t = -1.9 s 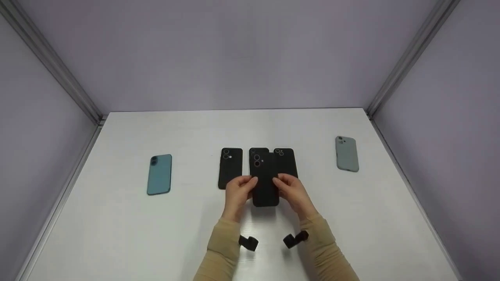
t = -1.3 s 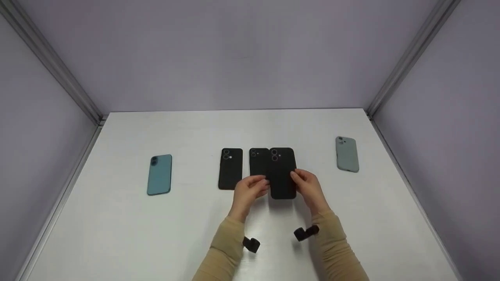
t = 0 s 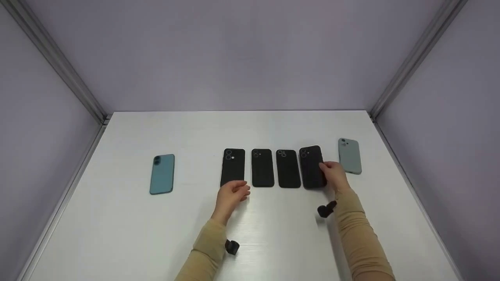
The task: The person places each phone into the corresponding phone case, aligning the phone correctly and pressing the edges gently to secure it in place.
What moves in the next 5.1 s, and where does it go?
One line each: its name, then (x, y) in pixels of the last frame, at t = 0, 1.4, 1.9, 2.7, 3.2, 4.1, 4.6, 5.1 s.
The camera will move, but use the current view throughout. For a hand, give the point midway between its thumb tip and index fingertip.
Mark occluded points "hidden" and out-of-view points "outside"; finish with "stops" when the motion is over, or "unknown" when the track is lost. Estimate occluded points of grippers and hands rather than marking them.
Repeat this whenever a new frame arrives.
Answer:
left hand: (248, 183) (240, 183) (209, 172) (170, 167) (158, 168) (162, 175) stops

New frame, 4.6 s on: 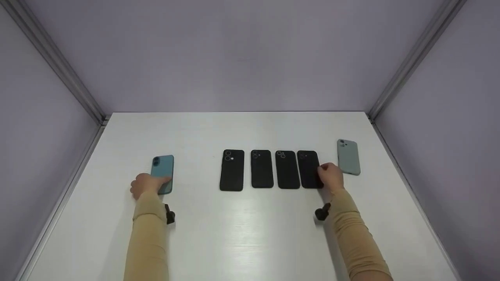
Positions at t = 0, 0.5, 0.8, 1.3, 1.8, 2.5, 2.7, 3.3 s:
teal phone: (162, 174) (162, 174) (162, 174) (162, 174) (163, 173) (167, 171) (174, 167) (197, 168)
left hand: (162, 178) (163, 178) (164, 179) (165, 179) (162, 177) (162, 174) (169, 172) (193, 173)
right hand: (321, 167) (321, 166) (321, 167) (320, 167) (321, 166) (324, 164) (326, 163) (345, 159)

